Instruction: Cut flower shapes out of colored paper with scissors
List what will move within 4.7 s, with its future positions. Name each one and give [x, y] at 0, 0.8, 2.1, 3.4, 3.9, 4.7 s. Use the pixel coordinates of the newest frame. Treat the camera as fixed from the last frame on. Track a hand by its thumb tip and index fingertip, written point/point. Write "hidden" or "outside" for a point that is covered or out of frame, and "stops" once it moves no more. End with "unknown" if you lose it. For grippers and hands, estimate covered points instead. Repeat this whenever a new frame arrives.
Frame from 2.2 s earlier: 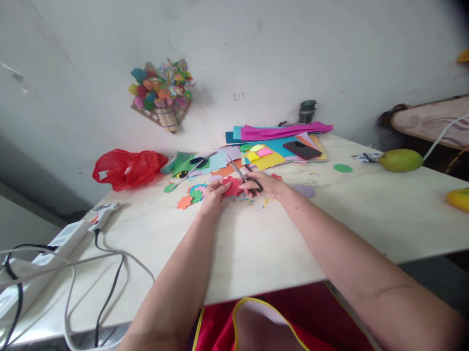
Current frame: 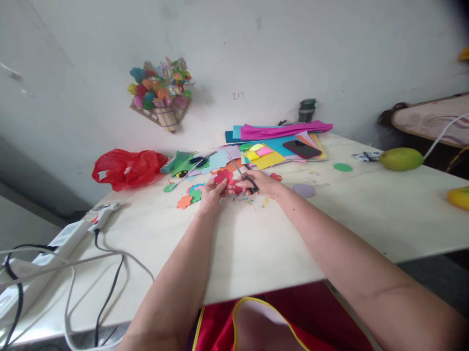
black-handled scissors: [244, 176] [247, 185] stops
left hand: [230, 179]/[226, 180] [229, 180]/[228, 180] [229, 180]/[228, 182] [229, 182]/[226, 185] [230, 183]/[228, 188] [234, 185]/[231, 190]
right hand: [233, 186]/[240, 181] [237, 193]/[246, 192] [237, 191]/[244, 192] [240, 199]/[244, 194] [239, 196]/[241, 191] [236, 196]/[241, 192]

